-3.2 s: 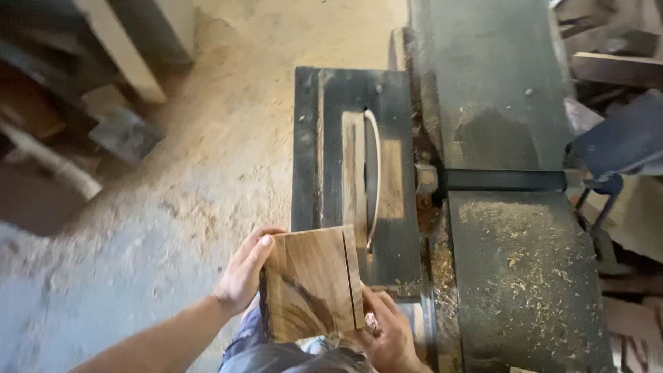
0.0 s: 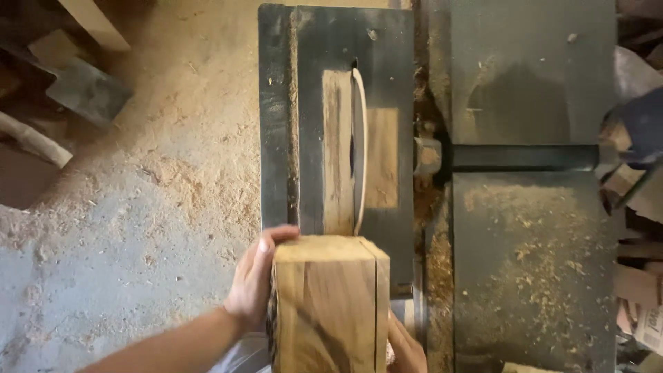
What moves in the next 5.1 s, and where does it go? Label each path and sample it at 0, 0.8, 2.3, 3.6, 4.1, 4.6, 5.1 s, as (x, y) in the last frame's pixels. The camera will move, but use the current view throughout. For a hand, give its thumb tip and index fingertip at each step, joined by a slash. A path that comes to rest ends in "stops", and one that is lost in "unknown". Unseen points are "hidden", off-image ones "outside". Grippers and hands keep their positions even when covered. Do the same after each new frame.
thick wooden block: (327, 306) (318, 367) (317, 333) (318, 307) (319, 300) (317, 288) (318, 275)
left hand: (266, 243)/(299, 235) outside (320, 371)/(331, 339) (320, 345)/(334, 317) (319, 340)/(333, 310) (318, 331)/(332, 305) (320, 317)/(332, 292)
right hand: (360, 359)/(382, 303) outside/(364, 368) outside/(372, 346) (357, 365)/(375, 316) (352, 356)/(371, 306) (357, 337)/(373, 296) (355, 329)/(370, 285)

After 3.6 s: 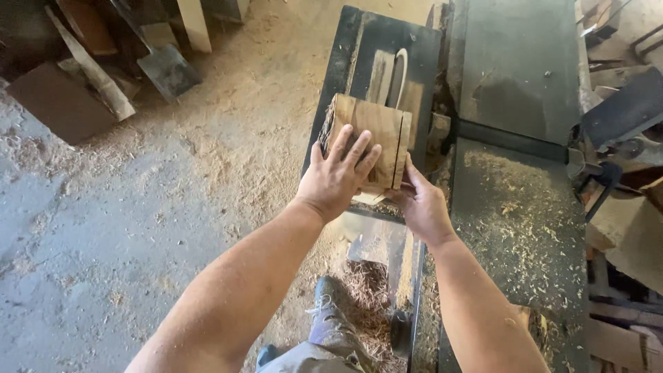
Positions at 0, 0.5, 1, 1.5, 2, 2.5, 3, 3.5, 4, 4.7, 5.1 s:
thick wooden block: (367, 142) (369, 138) (368, 131) (370, 125) (368, 124) (369, 120) (371, 116) (371, 111) (375, 110) stops
left hand: (353, 194)/(376, 152) (355, 187)/(376, 146) (355, 181)/(378, 140) (356, 178)/(378, 135) (357, 171)/(376, 132) (359, 161)/(379, 127) (358, 161)/(380, 121) (360, 155)/(382, 116) (360, 155)/(382, 112) (361, 150)/(383, 108) (362, 139)/(383, 106)
right hand: (385, 192)/(406, 152) (382, 187)/(404, 148) (386, 180)/(406, 142) (386, 174)/(404, 135) (390, 166)/(405, 139) (395, 160)/(407, 135) (398, 154)/(409, 131) (396, 148)/(408, 124) (399, 145)/(411, 121) (400, 141)/(412, 116) (402, 140)/(413, 115)

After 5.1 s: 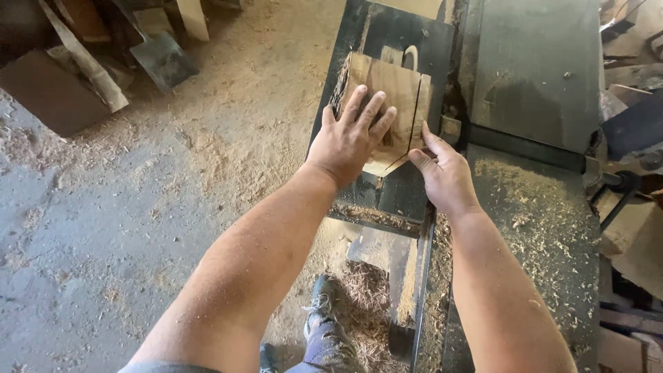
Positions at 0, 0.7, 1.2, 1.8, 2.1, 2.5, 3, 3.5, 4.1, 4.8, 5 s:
thick wooden block: (381, 112) (390, 107) (388, 106) (384, 104) (383, 106) (382, 103) (384, 100) (381, 97) (390, 90) (382, 90) (388, 85)
thin square wood slice: hidden hidden (401, 120) (407, 115) (411, 113) (415, 108) (417, 105) (417, 105) (430, 139) (471, 249) (469, 251)
left hand: (367, 149)/(391, 114) (367, 154)/(395, 112) (375, 157)/(402, 107) (371, 156)/(399, 105) (369, 156)/(397, 108) (370, 151)/(396, 104) (370, 149)/(395, 102) (371, 138)/(397, 96) (376, 141)/(407, 91) (380, 122)/(400, 61) (409, 94)/(417, 36)
right hand: (411, 152)/(424, 124) (417, 149)/(424, 128) (428, 122)/(426, 120) (424, 120)/(423, 121) (424, 120)/(425, 118) (426, 115)/(426, 113) (423, 113)/(424, 111) (428, 110)/(428, 110) (482, 150)/(488, 141) (514, 264)/(531, 256) (399, 241)/(394, 229)

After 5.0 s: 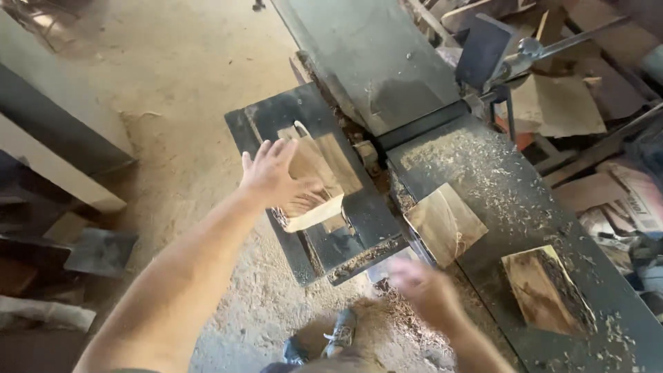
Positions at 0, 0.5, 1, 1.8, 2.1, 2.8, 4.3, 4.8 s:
thick wooden block: (306, 184) (313, 181) (311, 203) (321, 226) (327, 231) (330, 241) (307, 214) (321, 207)
left hand: (324, 183)/(298, 138) (319, 161)/(296, 147) (308, 181)/(293, 163) (318, 207)/(306, 187) (330, 208)/(314, 188) (337, 217)/(329, 198) (281, 174)/(290, 187) (304, 185)/(307, 182)
right hand: (396, 275)/(386, 266) (325, 220)/(323, 219) (321, 233)/(321, 242) (330, 263)/(327, 261) (343, 262)/(336, 259) (351, 273)/(361, 268) (319, 245)/(326, 245) (341, 244)/(340, 236)

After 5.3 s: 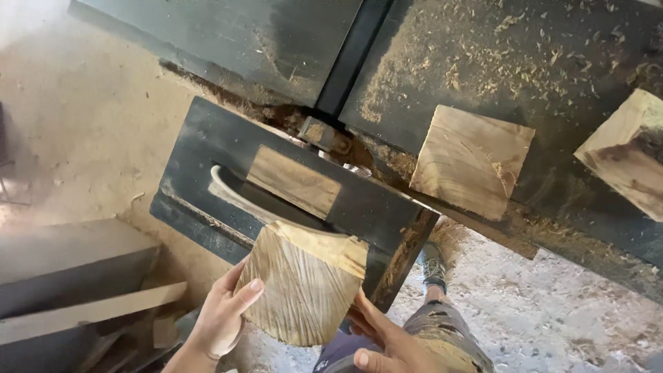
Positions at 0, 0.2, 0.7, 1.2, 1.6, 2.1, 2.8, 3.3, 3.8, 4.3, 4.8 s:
thick wooden block: (302, 283) (299, 280) (290, 280) (280, 273) (245, 260) (269, 282) (292, 286) (294, 277) (286, 279) (278, 282) (273, 280)
left hand: (260, 282)/(263, 255) (256, 279)/(261, 250) (248, 275)/(256, 251) (240, 269)/(248, 246) (204, 257)/(215, 230) (231, 287)/(242, 250) (254, 304)/(268, 262) (252, 287)/(263, 237) (249, 294)/(261, 248) (247, 287)/(258, 253) (241, 287)/(256, 256)
right hand: (357, 345)/(358, 287) (350, 348)/(352, 287) (342, 346)/(344, 283) (328, 336)/(332, 276) (291, 319)/(305, 264) (289, 347)/(319, 282) (318, 335)/(337, 277) (323, 320)/(337, 282) (311, 325)/(321, 276) (304, 330)/(318, 275) (300, 328)/(321, 271)

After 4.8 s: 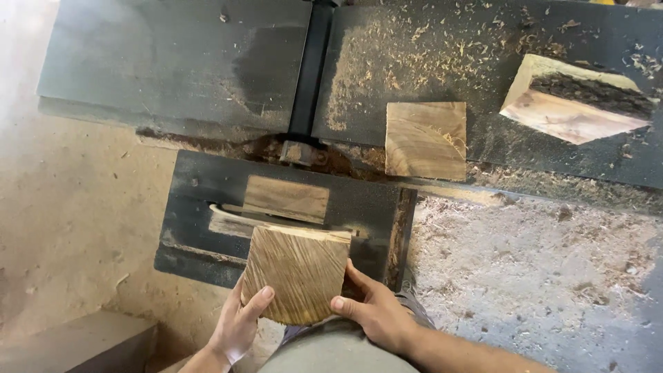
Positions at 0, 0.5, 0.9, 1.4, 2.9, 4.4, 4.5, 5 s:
thick wooden block: (295, 275) (294, 274) (292, 273) (290, 271) (264, 266) (304, 324) (316, 327) (351, 331)
left hand: (269, 288)/(273, 264) (267, 290)/(267, 265) (265, 288)/(267, 263) (260, 289)/(262, 261) (234, 282)/(237, 257) outside/(251, 328) outside/(278, 339) outside/(348, 339)
right hand: (331, 302)/(334, 256) (330, 301)/(334, 257) (327, 300)/(330, 257) (323, 300)/(328, 256) (290, 295)/(289, 259) (354, 333)/(347, 332) (365, 334)/(354, 322) (400, 337)/(394, 286)

